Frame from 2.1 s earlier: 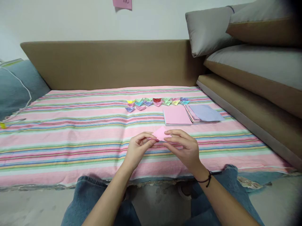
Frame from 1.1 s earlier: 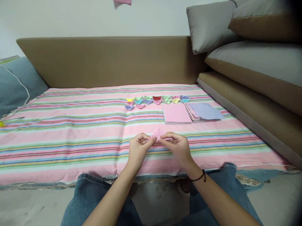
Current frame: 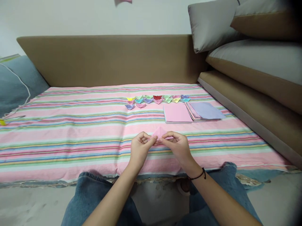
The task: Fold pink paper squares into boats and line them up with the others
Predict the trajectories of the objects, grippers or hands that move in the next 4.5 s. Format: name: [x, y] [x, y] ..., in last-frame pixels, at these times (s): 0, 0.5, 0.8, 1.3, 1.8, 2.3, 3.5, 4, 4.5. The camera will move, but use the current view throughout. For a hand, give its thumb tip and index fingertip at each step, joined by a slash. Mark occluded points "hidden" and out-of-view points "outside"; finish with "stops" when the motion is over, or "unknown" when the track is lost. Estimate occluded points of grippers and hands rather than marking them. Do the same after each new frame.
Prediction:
left hand: [158, 136]/[152, 141] [160, 140]/[147, 133] [159, 139]/[147, 133] [157, 137]/[150, 129] [158, 140]/[148, 129] [157, 138]/[150, 130] [161, 141]/[160, 138] stops
right hand: [160, 139]/[163, 138] [161, 138]/[164, 138] [161, 137]/[164, 137] [164, 135]/[167, 135] [160, 139]/[163, 137] [161, 140]/[167, 127] [161, 136]/[160, 134] [161, 136]/[160, 134] [162, 137]/[161, 129]

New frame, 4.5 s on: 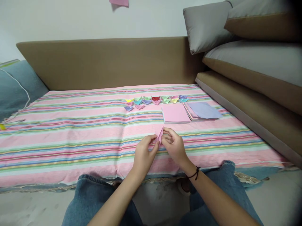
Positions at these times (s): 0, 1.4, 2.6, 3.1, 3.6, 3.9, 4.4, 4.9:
folded pink origami paper: [160, 136] [163, 143] [157, 139] [154, 137] [155, 140] stops
left hand: [159, 142]/[160, 138] [157, 144]/[160, 142] [156, 139]/[152, 137] [155, 140]/[151, 132] [154, 139]/[149, 140] [156, 140]/[148, 134] [155, 141]/[156, 135] [159, 145]/[157, 137]
right hand: [161, 138]/[160, 130] [160, 144]/[161, 140] [160, 136]/[159, 134] [158, 139]/[163, 137] [160, 137]/[163, 135] [159, 139]/[160, 136] [159, 139]/[162, 136] [159, 137]/[160, 134]

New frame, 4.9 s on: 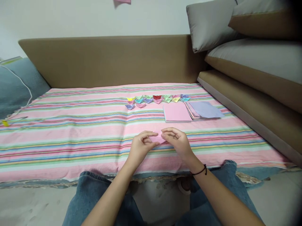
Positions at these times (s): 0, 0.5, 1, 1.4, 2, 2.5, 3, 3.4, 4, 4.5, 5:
folded pink origami paper: [158, 138] [164, 143] [159, 139] [156, 137] [161, 138] [159, 138] [157, 140] [158, 139] [158, 142] [158, 145] [159, 146]
left hand: [161, 143]/[159, 136] [163, 146]/[164, 143] [160, 140]/[160, 137] [160, 143]/[158, 133] [156, 140]/[156, 136] [156, 136]/[156, 138] [158, 138]/[158, 138] [159, 138]/[159, 139] [158, 139]/[157, 134] [158, 141]/[159, 137] [158, 139]/[158, 141]
right hand: [161, 136]/[162, 132] [163, 136]/[166, 126] [163, 134]/[164, 127] [161, 141]/[160, 135] [164, 144]/[164, 136] [163, 141]/[163, 137] [161, 142]/[161, 139] [162, 137]/[164, 137] [161, 140]/[163, 139] [161, 140]/[163, 140] [160, 140]/[163, 136]

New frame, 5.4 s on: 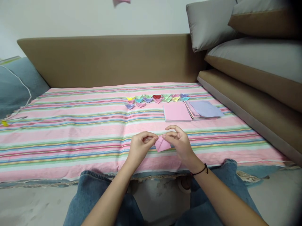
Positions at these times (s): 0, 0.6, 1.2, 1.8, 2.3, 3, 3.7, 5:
folded pink origami paper: [162, 144] [164, 144] [164, 140] [162, 136] [161, 134] [159, 132] [163, 140] [157, 144]
left hand: [159, 138]/[158, 139] [160, 138]/[148, 132] [160, 139]/[149, 132] [157, 137]/[147, 131] [156, 137]/[147, 132] [154, 136]/[142, 132] [163, 142]/[156, 134] [161, 142]/[154, 134]
right hand: [163, 136]/[167, 130] [165, 133]/[167, 128] [161, 138]/[166, 143] [161, 138]/[164, 130] [161, 138]/[166, 129] [160, 139]/[169, 129] [164, 134]/[168, 125] [160, 142]/[162, 140]

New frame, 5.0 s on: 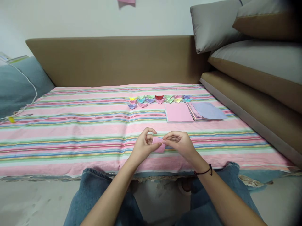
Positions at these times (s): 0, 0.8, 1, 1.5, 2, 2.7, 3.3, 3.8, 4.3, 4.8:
folded pink origami paper: [159, 144] [161, 134] [164, 134] [160, 136] [160, 136] [160, 135] [160, 134] [161, 133] [161, 135] [162, 136]
left hand: [163, 143]/[156, 134] [159, 136]/[158, 135] [159, 134]/[160, 136] [158, 137]/[158, 135] [161, 144]/[161, 138] [158, 137]/[156, 137] [157, 136]/[157, 130] [158, 136]/[158, 133] [159, 136]/[159, 136] [160, 138]/[161, 136]
right hand: [162, 142]/[164, 140] [166, 136]/[165, 134] [169, 134]/[165, 131] [168, 136]/[159, 134] [164, 141]/[162, 138] [164, 137]/[165, 137] [164, 136]/[166, 136] [164, 136]/[166, 135] [164, 136]/[167, 136] [163, 137]/[163, 134]

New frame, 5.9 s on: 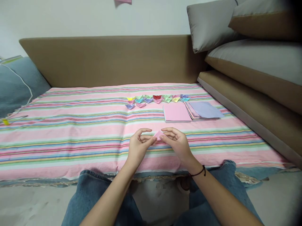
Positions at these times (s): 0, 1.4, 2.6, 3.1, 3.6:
left hand: [158, 138]/[152, 131] [158, 138]/[151, 128] [162, 138]/[159, 133] [159, 139]/[160, 134] [155, 135]/[157, 133]

